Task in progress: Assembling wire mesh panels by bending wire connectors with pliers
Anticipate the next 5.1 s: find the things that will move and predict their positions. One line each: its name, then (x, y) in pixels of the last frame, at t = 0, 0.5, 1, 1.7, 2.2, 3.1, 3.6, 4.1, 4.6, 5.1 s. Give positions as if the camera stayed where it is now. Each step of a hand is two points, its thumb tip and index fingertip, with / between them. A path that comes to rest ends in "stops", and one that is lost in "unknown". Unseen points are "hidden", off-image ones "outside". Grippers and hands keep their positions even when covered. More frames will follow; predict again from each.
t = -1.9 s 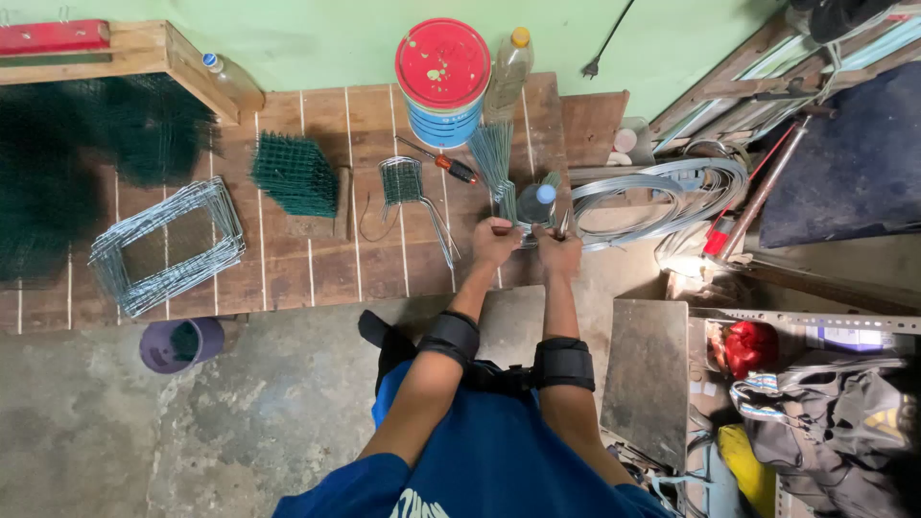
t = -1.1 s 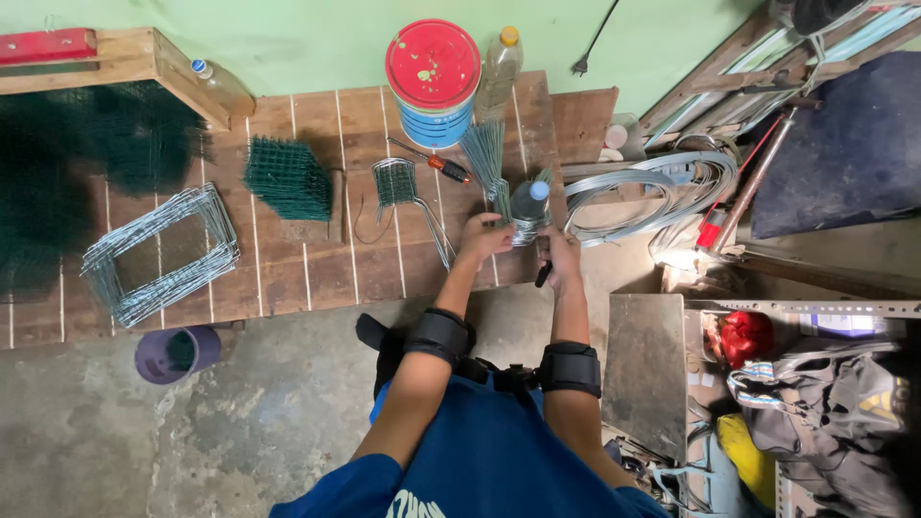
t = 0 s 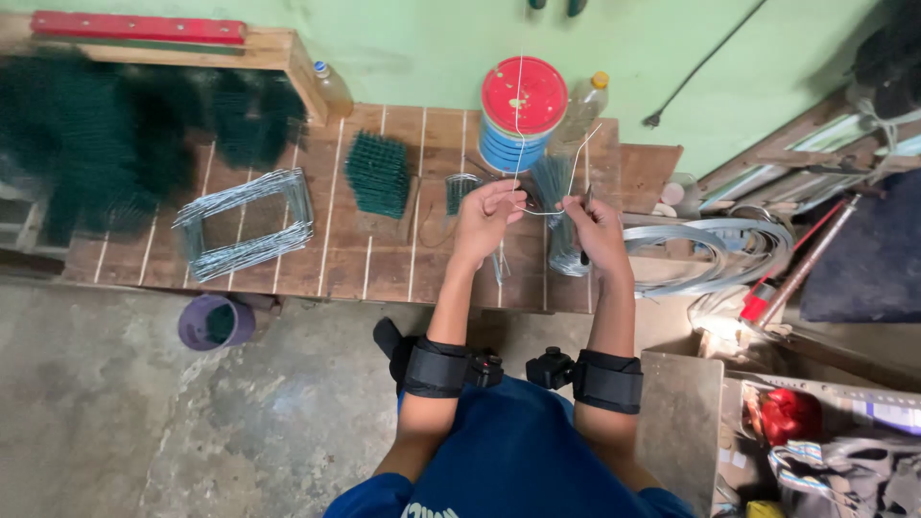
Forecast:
bent silver wire frame with long tail: (517, 161) (395, 130) (326, 108) (318, 86) (301, 82) (292, 76) (302, 65) (330, 73) (359, 85) (358, 87)
red-and-black-handled pliers: (587, 213) (497, 219) (479, 215) (451, 199) (438, 192) (444, 180) (447, 159) (429, 146) (430, 150) (424, 144)
small green wire mesh square: hidden hidden hidden hidden hidden hidden (428, 158) (394, 136) (389, 126) (377, 132)
left hand: (511, 199)/(517, 184) (392, 172)/(396, 156) (323, 151)/(328, 134) (312, 141)/(318, 124) (294, 138)/(301, 122) (287, 133)/(294, 116) (293, 126)/(302, 110) (317, 131)/(325, 113) (336, 148)/(348, 128) (336, 154)/(347, 126)
right hand: (569, 199)/(561, 208) (460, 235)/(485, 187) (444, 237)/(481, 182) (418, 222)/(445, 168) (406, 218)/(430, 158) (415, 186)/(438, 154) (427, 145)/(423, 141) (404, 140)/(408, 117) (403, 136)/(427, 117) (392, 136)/(418, 125)

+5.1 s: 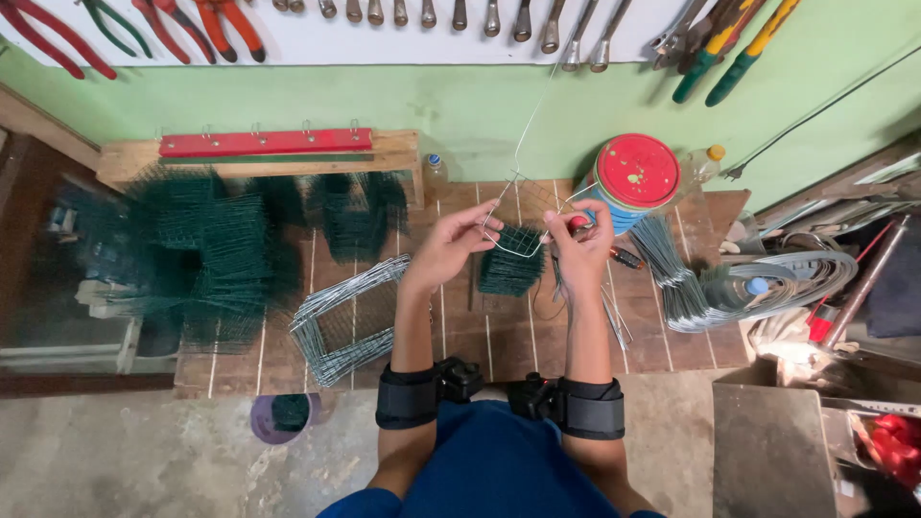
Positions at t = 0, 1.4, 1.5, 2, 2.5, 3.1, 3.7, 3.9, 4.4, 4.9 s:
bent silver wire frame with long tail: (517, 167) (538, 145) (537, 143) (520, 140) (515, 137) (529, 143) (535, 143) (541, 149) (541, 165) (545, 163)
small green wire mesh square: (530, 210) (520, 182) (520, 181) (510, 183) (509, 182) (520, 186) (526, 189) (527, 193) (520, 199) (519, 202)
left hand: (484, 228)/(497, 202) (527, 222)/(527, 186) (525, 222)/(523, 183) (520, 218)/(506, 171) (521, 217)/(499, 163) (531, 221)/(512, 164) (534, 228)/(512, 164) (533, 235)/(516, 167) (526, 226)/(510, 168) (528, 243)/(513, 173)
right hand: (547, 215)/(573, 205) (564, 196)/(580, 188) (566, 194)/(576, 185) (553, 197)/(565, 173) (563, 194)/(580, 167) (567, 202)/(563, 191) (578, 212)/(570, 198) (580, 220)/(571, 209) (569, 229)/(564, 217) (571, 232)/(567, 220)

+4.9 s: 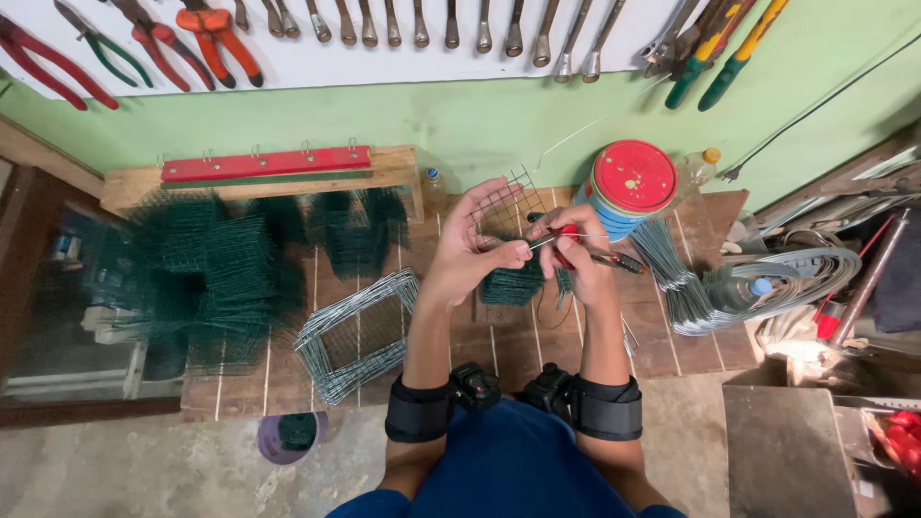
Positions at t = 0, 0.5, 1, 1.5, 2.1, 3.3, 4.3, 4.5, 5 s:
bent silver wire frame with long tail: (535, 170) (524, 159) (511, 161) (500, 160) (499, 162) (514, 174) (501, 166) (494, 163) (484, 158)
red-and-black-handled pliers: (580, 243) (572, 233) (566, 232) (557, 231) (555, 238) (564, 244) (552, 238) (550, 234) (545, 232)
small green wire mesh square: (511, 209) (503, 206) (495, 202) (486, 203) (482, 206) (487, 214) (484, 211) (478, 209) (475, 202)
left hand: (521, 249)/(503, 181) (516, 245)/(496, 177) (507, 238)/(484, 175) (502, 235)/(476, 175) (495, 244)/(468, 171) (496, 252)/(479, 178) (496, 245)/(465, 176) (493, 244)/(463, 175) (487, 227)/(460, 182)
right hand: (564, 237)/(559, 225) (562, 214)/(555, 234) (543, 225)/(538, 216) (538, 220)/(529, 215) (531, 238)/(523, 219) (535, 238)/(530, 235) (531, 229)/(528, 225) (527, 222)/(524, 220) (521, 216)/(515, 218)

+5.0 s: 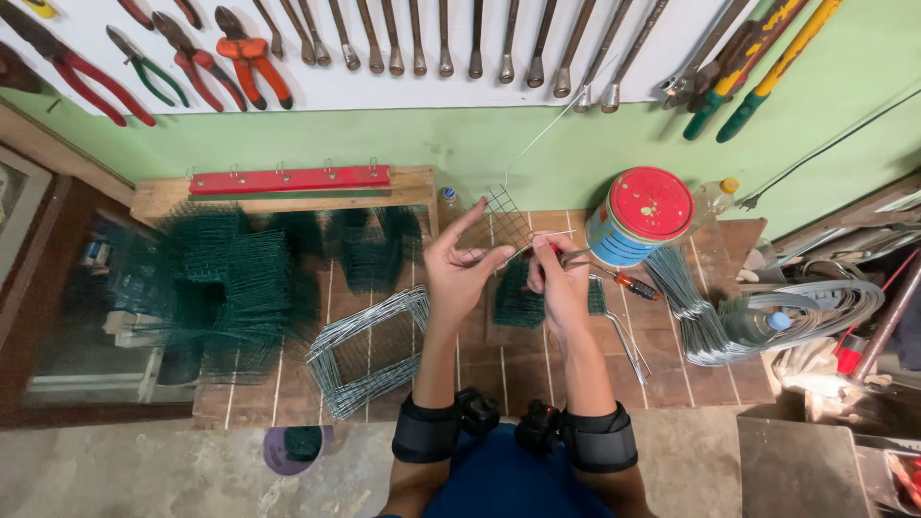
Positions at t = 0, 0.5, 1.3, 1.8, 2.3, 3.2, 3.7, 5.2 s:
bent silver wire frame with long tail: (505, 183) (514, 184) (505, 179) (477, 179) (481, 181) (499, 184) (513, 192) (529, 200)
red-and-black-handled pliers: (563, 256) (564, 257) (568, 253) (529, 261) (522, 255) (533, 256) (543, 260) (542, 270)
small green wire mesh square: (495, 224) (498, 224) (497, 221) (471, 224) (475, 226) (488, 229) (496, 234) (503, 238)
left hand: (506, 250)/(481, 205) (513, 262)/(496, 209) (512, 257)/(488, 208) (490, 251)/(463, 204) (490, 258)/(464, 207) (500, 262)/(479, 209) (502, 269)/(491, 216) (512, 255)/(503, 223)
right hand: (539, 240)/(533, 242) (542, 239)/(539, 244) (550, 243)/(555, 236) (532, 254)/(527, 268) (524, 253)/(521, 260) (534, 256)/(530, 255) (534, 257)/(538, 253) (553, 249)/(534, 269)

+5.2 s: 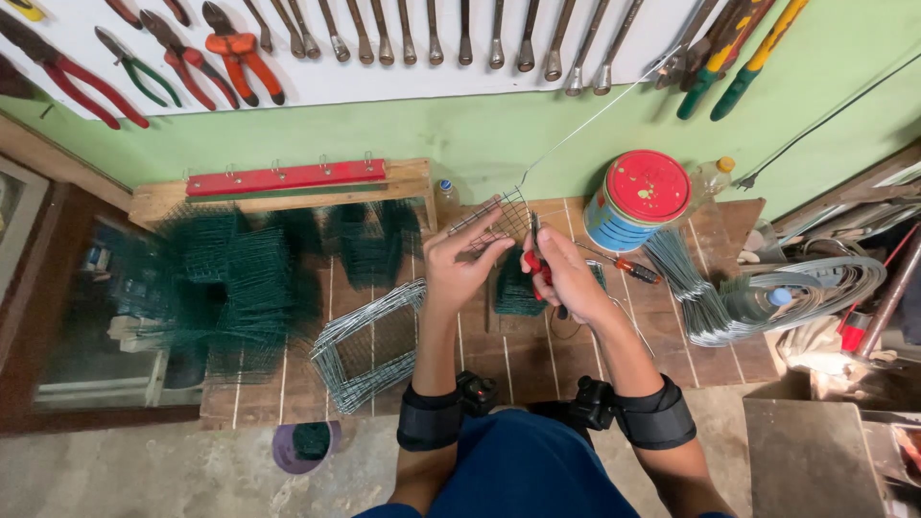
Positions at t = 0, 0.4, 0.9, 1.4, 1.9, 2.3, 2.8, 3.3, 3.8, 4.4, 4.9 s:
red-and-black-handled pliers: (537, 255) (538, 254) (535, 250) (536, 251) (533, 253) (536, 256) (539, 251) (559, 254) (584, 247) (582, 240) (575, 229)
small green wire mesh square: (497, 223) (497, 223) (493, 225) (495, 224) (496, 226) (497, 227) (494, 215) (499, 224) (507, 232) (516, 233) (515, 227)
left hand: (506, 240)/(496, 208) (507, 240)/(499, 208) (504, 239)/(496, 209) (506, 242)/(497, 212) (506, 241)/(500, 213) (508, 243)/(500, 214) (510, 250)/(489, 197) (514, 264)/(493, 203) (519, 271)/(499, 210) stops
right hand: (547, 233)/(529, 254) (548, 232)/(530, 252) (542, 229)/(525, 251) (544, 229)/(526, 250) (544, 231)/(526, 253) (545, 232)/(529, 257) (545, 239)/(539, 265) (554, 259)/(556, 247) (559, 266)/(569, 251) (557, 274)/(569, 246) (557, 266)/(567, 234)

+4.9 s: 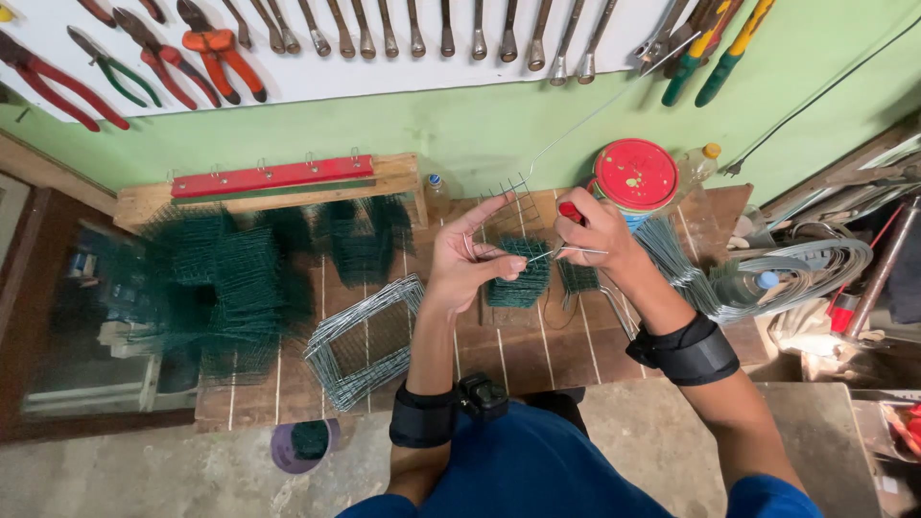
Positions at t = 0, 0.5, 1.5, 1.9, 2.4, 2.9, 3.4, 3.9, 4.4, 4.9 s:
bent silver wire frame with long tail: (530, 176) (529, 170) (501, 155) (503, 158) (505, 156) (509, 159) (522, 165) (530, 171) (532, 174) (537, 177)
red-and-black-handled pliers: (567, 217) (566, 213) (558, 221) (560, 226) (564, 232) (554, 234) (556, 240) (562, 247) (565, 248) (572, 236)
small green wire mesh square: (507, 217) (506, 213) (493, 201) (494, 202) (498, 202) (499, 205) (506, 209) (512, 213) stops
left hand: (516, 265)/(505, 200) (519, 258)/(505, 196) (509, 235)/(476, 182) (511, 236)/(478, 185) (515, 240)/(480, 180) (509, 247)/(476, 181) (516, 254)/(487, 184) (522, 258)/(493, 188) (518, 262)/(496, 189) (515, 266)/(499, 190)
right hand: (550, 255)/(559, 223) (549, 240)/(561, 217) (548, 213)/(542, 221) (551, 219)/(546, 218) (562, 225)/(551, 223) (553, 237)/(548, 233) (549, 247)/(562, 254) (558, 253)/(567, 260) (559, 255)/(563, 250) (552, 265)/(563, 245)

